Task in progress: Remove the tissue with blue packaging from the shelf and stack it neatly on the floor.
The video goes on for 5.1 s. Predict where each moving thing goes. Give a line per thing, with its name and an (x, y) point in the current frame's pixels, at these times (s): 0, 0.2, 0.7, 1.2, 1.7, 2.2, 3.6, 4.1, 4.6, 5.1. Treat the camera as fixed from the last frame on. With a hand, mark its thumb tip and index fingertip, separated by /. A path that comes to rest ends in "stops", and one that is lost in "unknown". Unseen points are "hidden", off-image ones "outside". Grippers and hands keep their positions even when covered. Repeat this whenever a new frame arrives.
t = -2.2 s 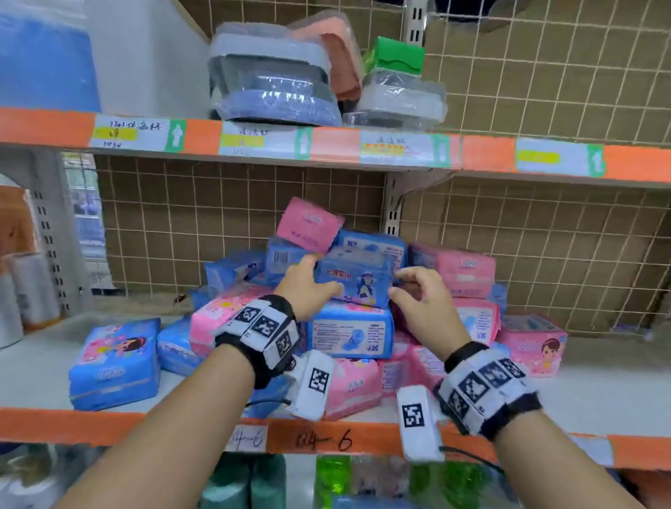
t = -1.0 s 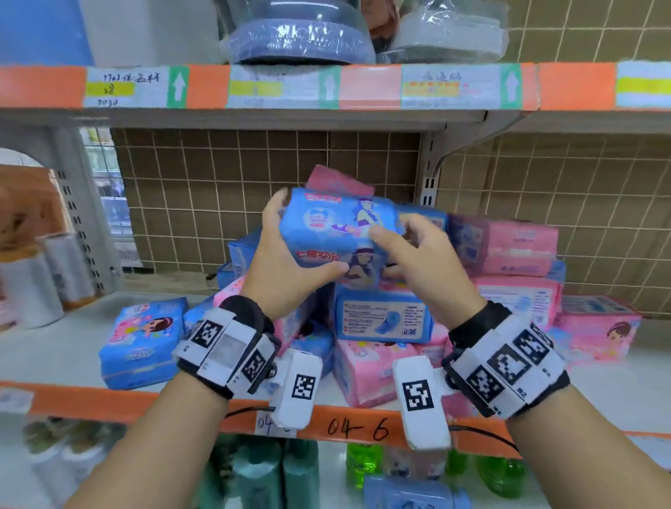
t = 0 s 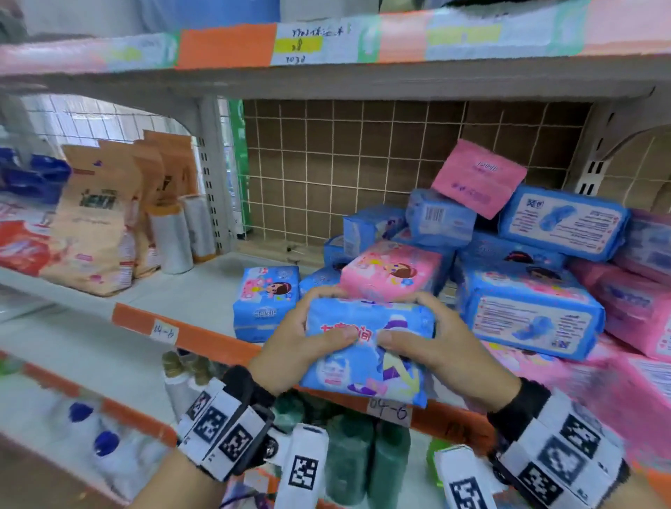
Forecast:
blue tissue pack with purple figure: (367, 349) (327, 361) (398, 283) (382, 290) (378, 289) (346, 326) outside outside outside outside
blue tissue pack with purple figure: (372, 229) (372, 229) (372, 229) (380, 221) (280, 250) (258, 353) outside outside outside outside
left hand: (364, 336)/(349, 300) (293, 319)/(296, 301) (350, 221)/(346, 210) (381, 237)/(365, 216) (266, 247)/(262, 246) (264, 385)/(263, 331) outside outside outside outside
right hand: (379, 344)/(387, 318) (322, 361)/(345, 322) (409, 283)/(430, 258) (397, 294)/(417, 269) (392, 282)/(417, 273) (352, 336)/(387, 323) outside outside outside outside

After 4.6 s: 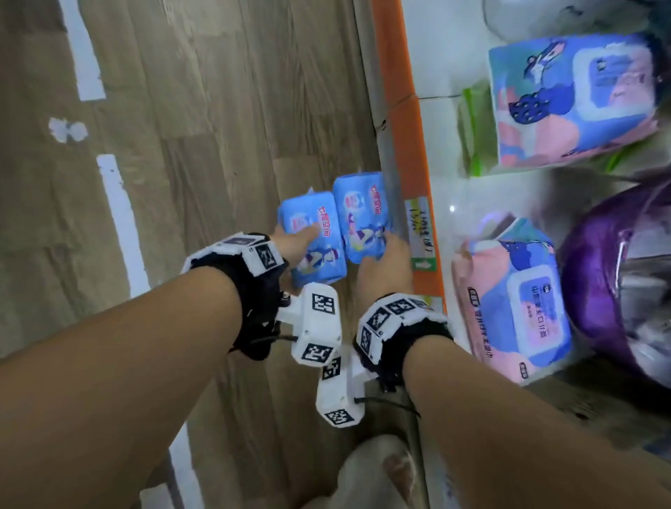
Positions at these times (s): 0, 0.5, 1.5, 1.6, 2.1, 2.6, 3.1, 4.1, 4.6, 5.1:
blue tissue pack with purple figure: (363, 215) (374, 207) hidden hidden hidden hidden hidden hidden hidden hidden
blue tissue pack with purple figure: (313, 236) (320, 214) hidden hidden hidden hidden hidden hidden hidden hidden
left hand: (312, 228)/(300, 232) (312, 234)/(306, 214) unknown
right hand: (374, 255)/(379, 234) (361, 253)/(395, 224) unknown

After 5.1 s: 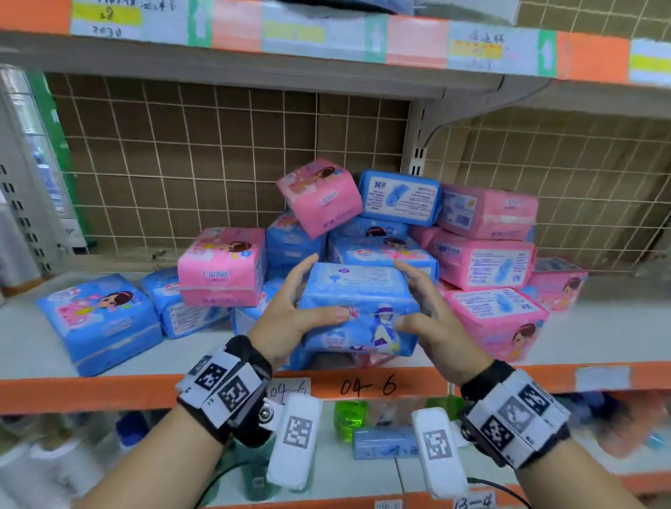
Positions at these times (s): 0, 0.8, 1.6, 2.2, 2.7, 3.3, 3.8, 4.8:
blue tissue pack with purple figure: (359, 309) (267, 340) (199, 349) (253, 371) (596, 307) (554, 288) (566, 286) (537, 285)
blue tissue pack with purple figure: hidden hidden hidden hidden (532, 240) (532, 240) (555, 250) (613, 275)
left hand: (345, 320)/(324, 256) (264, 404)/(245, 291) (213, 345)/(169, 311) (269, 385)/(235, 329) (587, 318)/(521, 263) (530, 294)/(494, 259) (535, 296)/(508, 261) (526, 290)/(482, 243)
right hand: (388, 324)/(386, 266) (313, 314)/(289, 328) (292, 302)/(308, 296) (339, 357)/(330, 326) (594, 323)/(595, 314) (527, 236)/(528, 224) (495, 252)/(486, 224) (588, 282)/(601, 263)

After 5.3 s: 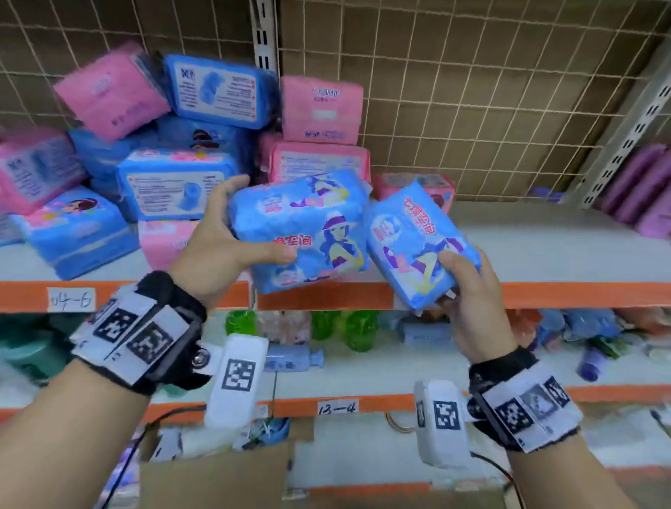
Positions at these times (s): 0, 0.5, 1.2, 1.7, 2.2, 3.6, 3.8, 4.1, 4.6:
blue tissue pack with purple figure: (301, 230) outside outside outside outside outside outside outside hidden
blue tissue pack with purple figure: (419, 245) (56, 447) outside outside outside outside outside outside hidden
left hand: (297, 266)/(259, 185) outside outside outside outside unknown
right hand: (437, 254)/(441, 245) (81, 453)/(114, 405) outside outside outside outside outside outside (345, 313)/(342, 305)

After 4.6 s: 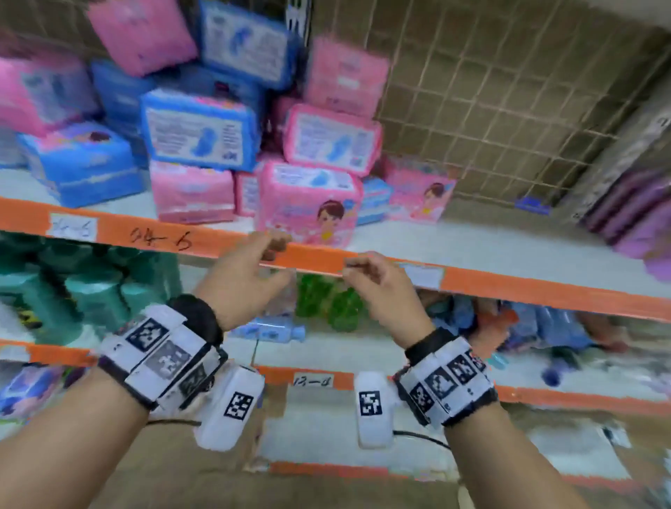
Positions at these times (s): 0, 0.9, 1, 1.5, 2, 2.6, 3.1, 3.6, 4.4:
blue tissue pack with purple figure: (373, 199) (365, 197) (365, 197) (394, 204) (433, 225) (357, 260) (212, 285) outside outside
left hand: (294, 273)/(296, 241) (341, 255)/(355, 176) (341, 255)/(354, 177) (351, 254)/(355, 176) (397, 260)/(423, 164) (323, 268)/(365, 205) (220, 320)/(172, 243) outside outside
right hand: (342, 272)/(340, 265) (349, 197)/(377, 180) (349, 196)/(377, 181) (394, 202)/(412, 194) (455, 220)/(456, 215) (373, 241)/(352, 215) (212, 305)/(242, 246) outside outside

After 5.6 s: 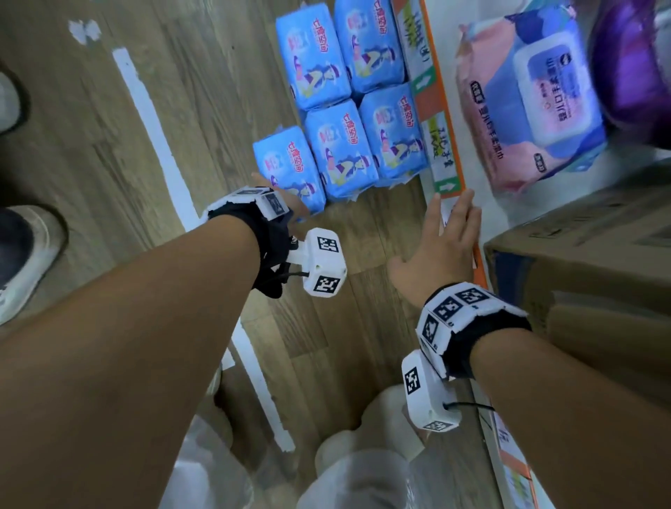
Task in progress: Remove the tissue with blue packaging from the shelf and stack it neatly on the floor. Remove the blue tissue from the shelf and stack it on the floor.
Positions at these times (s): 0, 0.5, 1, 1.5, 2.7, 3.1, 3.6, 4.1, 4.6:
blue tissue pack with purple figure: hidden (287, 160) (262, 187) (262, 187) hidden hidden hidden hidden hidden
right hand: (395, 254)/(438, 191) (395, 259)/(427, 213) (280, 381)/(289, 364) unknown

